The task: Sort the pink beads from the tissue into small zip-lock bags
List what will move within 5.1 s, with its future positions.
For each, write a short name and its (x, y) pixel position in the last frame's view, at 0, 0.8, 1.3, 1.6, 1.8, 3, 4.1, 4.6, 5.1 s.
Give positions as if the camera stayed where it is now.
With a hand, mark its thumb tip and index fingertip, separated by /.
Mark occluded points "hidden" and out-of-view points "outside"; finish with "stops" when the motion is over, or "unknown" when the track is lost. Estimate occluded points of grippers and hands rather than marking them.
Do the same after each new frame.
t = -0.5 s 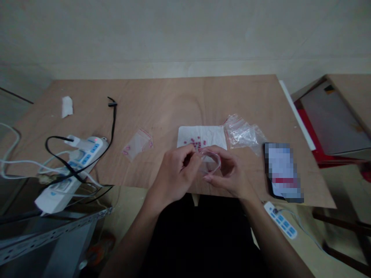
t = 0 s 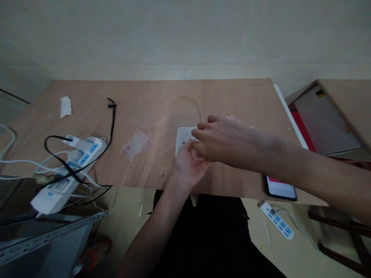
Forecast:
small clear zip-lock bag: (199, 152) (247, 124) (237, 130) hidden hidden hidden hidden hidden hidden
small clear zip-lock bag: (137, 144) (137, 144) (137, 144) (137, 144) (139, 141) (196, 143) (203, 155) (216, 156) (199, 154)
left hand: (196, 140)/(201, 140) (200, 127)/(200, 138) (203, 130)/(202, 135) (162, 130)/(158, 128) (147, 139)/(144, 139) (199, 139)/(201, 140) (198, 150)/(196, 160) (192, 138)/(190, 155) unknown
right hand: (199, 147)/(202, 155) (235, 123)/(244, 109) (229, 136)/(245, 122) (232, 135)/(249, 116) (231, 134)/(242, 116) (203, 147)/(194, 140) (205, 166)/(199, 139) (208, 169)/(206, 144) (193, 141)/(204, 149)

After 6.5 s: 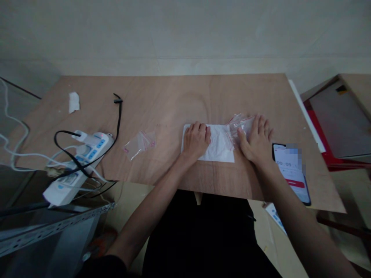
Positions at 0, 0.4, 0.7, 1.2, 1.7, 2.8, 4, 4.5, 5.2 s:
small clear zip-lock bag: (136, 146) (135, 142) (141, 142) (190, 151) (209, 152) (218, 149) (219, 154) (207, 151) (243, 131)
small clear zip-lock bag: (148, 140) (146, 141) (145, 142) (139, 143) (146, 142) stops
left hand: (208, 128)/(207, 131) (151, 139)/(143, 137) (138, 139)/(142, 139) (170, 135)/(170, 145) (204, 152)/(201, 150) (203, 160)/(200, 165) (206, 149)/(198, 157) (202, 134)/(207, 137) (205, 135)/(208, 139)
right hand: (238, 129)/(256, 116) (240, 126)/(254, 110) (235, 125)/(241, 109) (201, 150)/(189, 142) (215, 159)/(205, 149) (226, 150)/(222, 154) (205, 171)/(206, 145) (207, 148)/(204, 150) (217, 120)/(203, 122)

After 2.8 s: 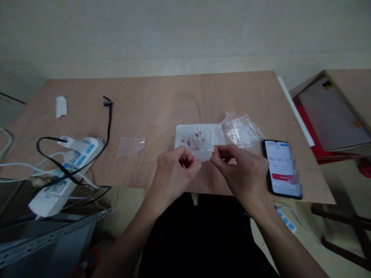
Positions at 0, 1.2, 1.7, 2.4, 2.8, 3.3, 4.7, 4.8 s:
small clear zip-lock bag: (202, 150) (201, 156) (194, 152) (230, 130) (246, 121) (238, 128) hidden hidden
small clear zip-lock bag: (132, 147) (132, 147) (132, 147) (132, 147) (132, 147) (132, 147) (189, 144) (190, 145)
left hand: (194, 161)/(190, 166) (194, 149)/(187, 158) (193, 134)/(197, 137) (196, 135)/(199, 139) (199, 129)/(198, 136) (191, 126)/(190, 131) (190, 140)/(192, 140) (192, 142)/(192, 142)
right hand: (216, 150)/(213, 153) (194, 172)/(194, 145) (198, 148)/(195, 150) (202, 119)/(188, 122) (238, 118)/(247, 104) (232, 131)/(242, 118) (197, 154)/(188, 140) (192, 157)/(188, 141)

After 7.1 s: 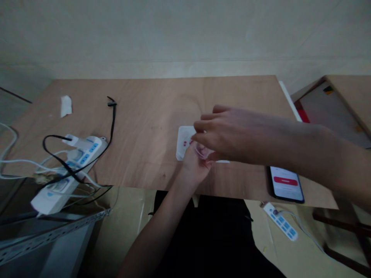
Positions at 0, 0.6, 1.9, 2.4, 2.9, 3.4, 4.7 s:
small clear zip-lock bag: (202, 150) (241, 133) hidden hidden hidden hidden hidden
pile of clear zip-lock bags: (241, 132) (238, 132) (143, 139) stops
small clear zip-lock bag: hidden hidden (231, 122) (178, 127) (190, 130) (185, 141) (183, 145)
left hand: (197, 137)/(198, 147) (202, 133)/(201, 136) (141, 135)/(121, 126) (178, 137)/(180, 132) (135, 136)/(123, 133) (187, 138)/(188, 138) (194, 148)/(187, 142)
right hand: (205, 150)/(200, 144) (223, 141)/(242, 125) (229, 128)/(232, 123) (181, 138)/(175, 141) (189, 141)/(182, 134) (192, 153)/(185, 140) (203, 143)/(198, 139)

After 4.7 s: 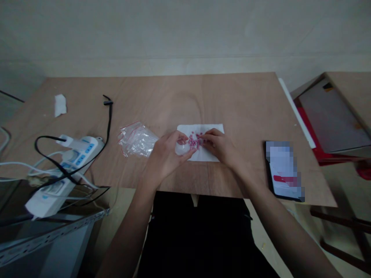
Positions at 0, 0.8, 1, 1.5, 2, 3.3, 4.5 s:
small clear zip-lock bag: (183, 145) (191, 147) (194, 147) (190, 143) (192, 141) (201, 150) (203, 152)
left hand: (194, 148)/(186, 142) (200, 150)/(197, 141) (203, 148)/(202, 138) (201, 145)/(193, 139) (208, 149)/(191, 135) (197, 142)/(193, 146) (208, 148)/(205, 148)
right hand: (203, 143)/(198, 139) (196, 142)/(190, 138) (193, 145)/(188, 141) (202, 132)/(199, 134) (189, 152)/(192, 152) (208, 144)/(208, 147) (207, 148)/(207, 150)

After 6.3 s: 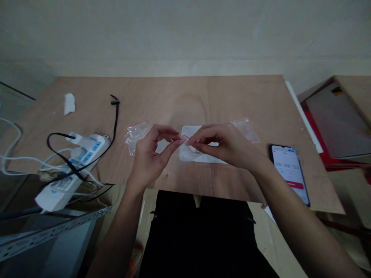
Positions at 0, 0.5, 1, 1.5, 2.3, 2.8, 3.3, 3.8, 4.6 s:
small clear zip-lock bag: (188, 144) (193, 152) (179, 159) (175, 158) (180, 154) (175, 153) (186, 155) (192, 155) (205, 154)
left hand: (184, 142)/(175, 134) (208, 174)/(199, 133) (193, 162)/(185, 155) (188, 161)/(181, 155) (195, 154)/(187, 147) (189, 153)/(182, 147) (201, 155)/(193, 146) unknown
right hand: (192, 147)/(188, 149) (193, 165)/(193, 153) (207, 137)/(202, 133) (203, 134)/(200, 136) (201, 130)/(195, 128) (198, 134)/(194, 138) (191, 148)/(181, 149) (203, 142)/(201, 139) (215, 148)/(214, 151)

